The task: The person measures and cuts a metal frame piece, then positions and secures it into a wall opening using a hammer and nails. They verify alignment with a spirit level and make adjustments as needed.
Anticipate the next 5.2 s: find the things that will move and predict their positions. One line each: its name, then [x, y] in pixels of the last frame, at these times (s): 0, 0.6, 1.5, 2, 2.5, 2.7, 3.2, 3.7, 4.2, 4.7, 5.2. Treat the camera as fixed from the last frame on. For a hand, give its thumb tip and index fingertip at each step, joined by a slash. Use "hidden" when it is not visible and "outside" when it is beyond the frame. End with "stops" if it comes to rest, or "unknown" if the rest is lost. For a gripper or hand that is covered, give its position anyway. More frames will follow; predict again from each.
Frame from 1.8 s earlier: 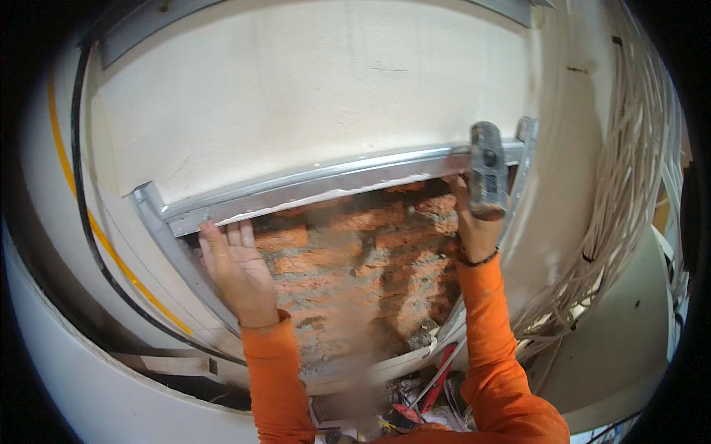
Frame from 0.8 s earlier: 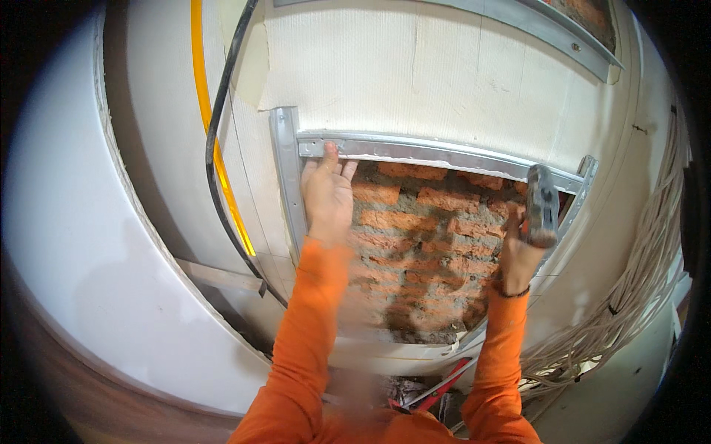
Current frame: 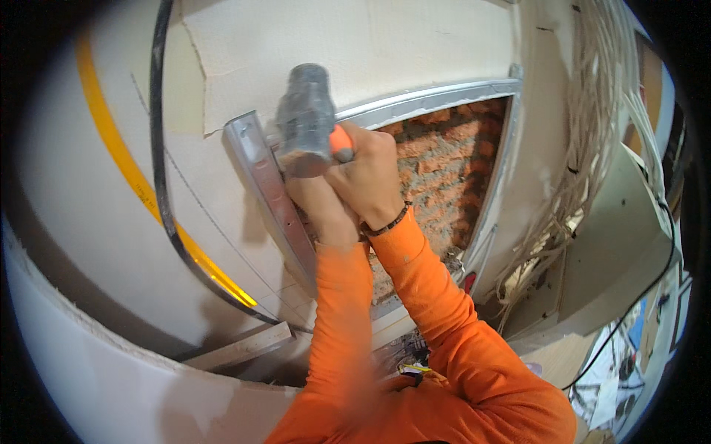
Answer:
small sledgehammer with orange and black handle: [320, 133] [315, 137] [419, 111] [407, 100] [405, 105] [395, 103] [448, 168] [459, 175] [441, 200] [435, 178] [511, 208]
silver metal frame piece: [405, 107] [413, 106] [393, 110] [420, 99] [432, 99] [429, 99] [420, 100] [410, 104] stops
small steel nail: hidden hidden hidden hidden hidden hidden [390, 114] [395, 118] [395, 121] [396, 119] [407, 112]
left hand: [313, 143]/[312, 135] [318, 148]/[337, 156] [307, 136]/[288, 131] [351, 136]/[330, 142] [383, 116]/[391, 103] [379, 115]/[386, 104] [378, 108]/[390, 105] [380, 111]/[394, 109] [378, 116]/[393, 108] [376, 111]/[394, 104] [388, 107]/[394, 102]
right hand: [329, 150]/[333, 136] [335, 155]/[341, 146] [395, 117]/[389, 117] [387, 123]/[382, 118] [393, 128]/[390, 120] [389, 127]/[389, 120] [419, 181]/[425, 149] [439, 209]/[438, 200] [408, 217]/[423, 176] [422, 204]/[421, 175] [443, 199]/[443, 198]

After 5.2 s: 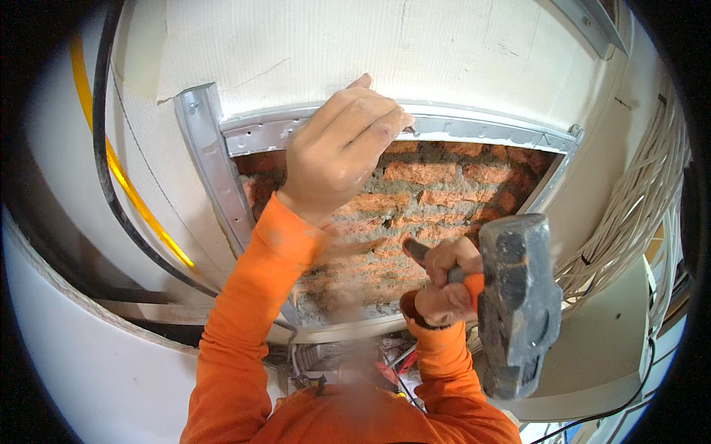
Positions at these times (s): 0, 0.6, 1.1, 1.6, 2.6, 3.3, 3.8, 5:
small sledgehammer with orange and black handle: [498, 295] [492, 242] [496, 186] [463, 189] [529, 139] [543, 134] [562, 132] [556, 136]
silver metal frame piece: [417, 122] [412, 121] [409, 124] [408, 119] [409, 120] [384, 107] [402, 85] [399, 87]
left hand: [390, 116]/[400, 112] [381, 116]/[402, 111] [384, 121]/[400, 114] [382, 121]/[398, 114] [373, 134]/[389, 117] [385, 138]/[380, 94] [368, 106]/[378, 87] [386, 112]/[387, 83]
right hand: [422, 250]/[424, 248] [449, 239]/[438, 223] [461, 194]/[460, 186] [424, 204]/[424, 193] [496, 139]/[515, 126] [512, 139]/[521, 128] [521, 138]/[531, 135] [517, 142]/[529, 134]

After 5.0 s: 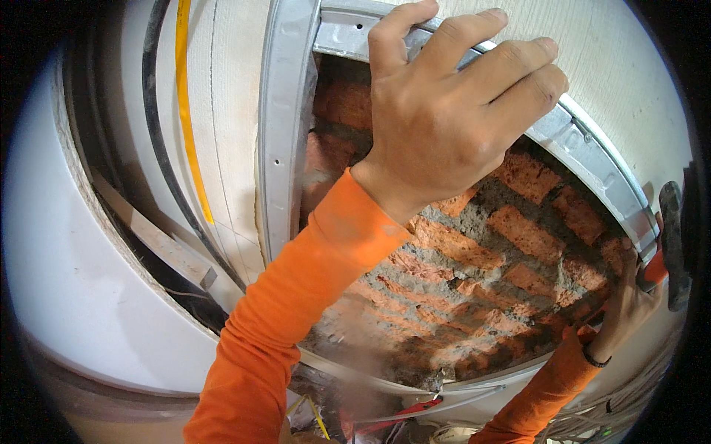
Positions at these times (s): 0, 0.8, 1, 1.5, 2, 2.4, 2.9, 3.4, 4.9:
small sledgehammer with orange and black handle: [665, 255] [641, 256] [626, 251] [633, 246] [659, 247] [656, 246] [658, 243] [633, 269] [497, 387]
silver metal frame piece: [550, 122] [517, 152] [520, 165] [523, 154] [531, 114] [540, 100] [536, 117] [507, 166] [540, 178]
left hand: [548, 125]/[569, 80] [519, 145]/[547, 83] [465, 119]/[525, 91] [468, 78]/[522, 78] [522, 78]/[545, 61] [533, 70]/[551, 59] [528, 91]/[550, 61] [476, 113]/[532, 78] [492, 114]/[547, 81]
right hand: [630, 250]/[641, 244] [619, 246]/[632, 243] [612, 244]/[633, 227] [612, 241]/[632, 228] [626, 244]/[640, 236] [630, 246]/[641, 237] [627, 244]/[639, 237] [613, 266]/[622, 256] [477, 336]/[481, 317]

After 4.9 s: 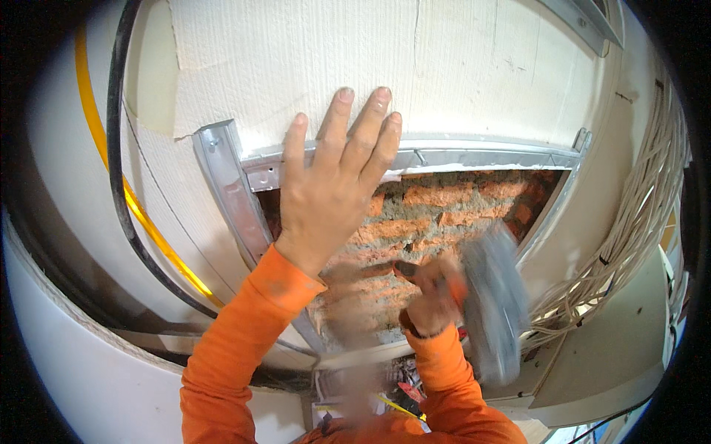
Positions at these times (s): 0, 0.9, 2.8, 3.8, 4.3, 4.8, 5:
small sledgehammer with orange and black handle: [478, 297] [513, 353] [379, 325] [405, 323] stops
red spirit level: [462, 333] [462, 333] [462, 333] [448, 354] [473, 364] [565, 349] [585, 268]
silver metal frame piece: [420, 158] [414, 158] [424, 141] stops
left hand: [362, 154]/[388, 117] [365, 154]/[387, 120] [359, 149]/[376, 106] unknown
right hand: [421, 282]/[424, 267] [484, 360]/[466, 306] [373, 332]/[375, 322] [430, 369]/[445, 366] [463, 367]/[479, 366] [553, 361]/[565, 344] [587, 310]/[604, 283]

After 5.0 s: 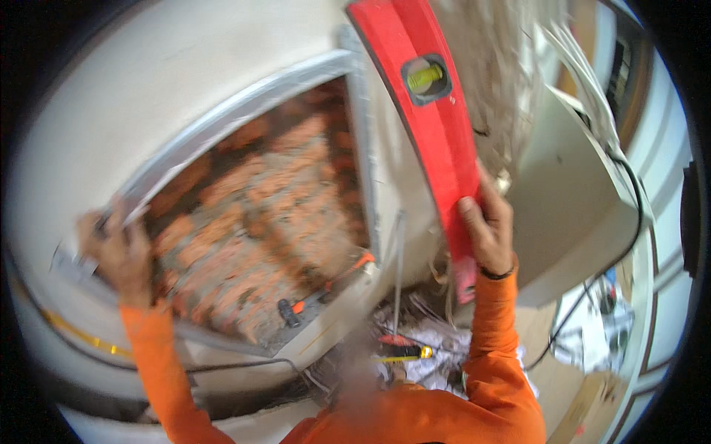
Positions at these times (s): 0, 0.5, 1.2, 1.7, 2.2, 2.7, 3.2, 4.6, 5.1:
red spirit level: [444, 155] [157, 92] [222, 78] [202, 90] [177, 106] [198, 95] [205, 94] stops
left hand: [126, 217]/[115, 196] [134, 216]/[129, 193] [125, 221]/[119, 206] [127, 219]/[120, 206] [130, 209]/[120, 200] [132, 203]/[118, 198] [131, 209]/[118, 200] [134, 211]/[117, 206] [132, 212]/[117, 206]
right hand: [461, 201]/[470, 161] [142, 95]/[113, 85] [152, 132]/[138, 114] [170, 134]/[139, 103] [198, 119]/[153, 78] [227, 130]/[188, 53] [238, 125]/[204, 51] [257, 105]/[236, 58] [255, 118]/[234, 58]

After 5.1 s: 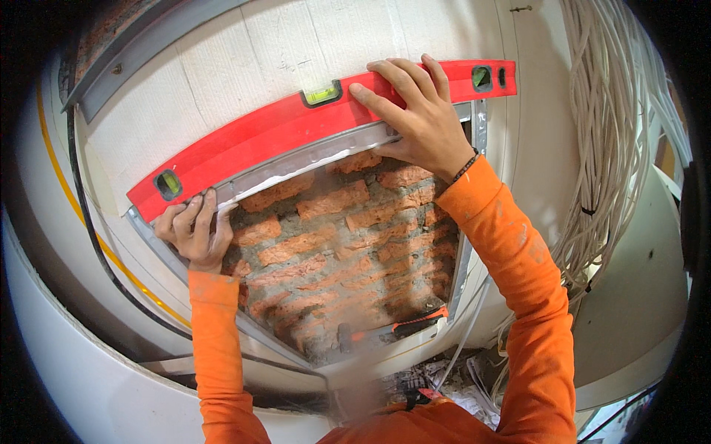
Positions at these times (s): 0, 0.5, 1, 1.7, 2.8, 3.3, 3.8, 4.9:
red spirit level: [323, 117] [324, 117] [323, 117] [323, 117] [318, 118] [323, 118] [318, 120] [302, 80]
left hand: [227, 203]/[213, 194] [225, 203]/[213, 194] [224, 204]/[213, 194] [220, 204]/[216, 198] [224, 201]/[217, 193] [221, 204]/[219, 195] [271, 197]/[250, 198] [246, 194]/[246, 196]
right hand: [368, 152]/[353, 88] [367, 153]/[355, 88] [370, 148]/[354, 88] [373, 149]/[355, 88] [385, 141]/[381, 90] [364, 126]/[351, 73] [363, 125]/[350, 74] [378, 91]/[364, 28]

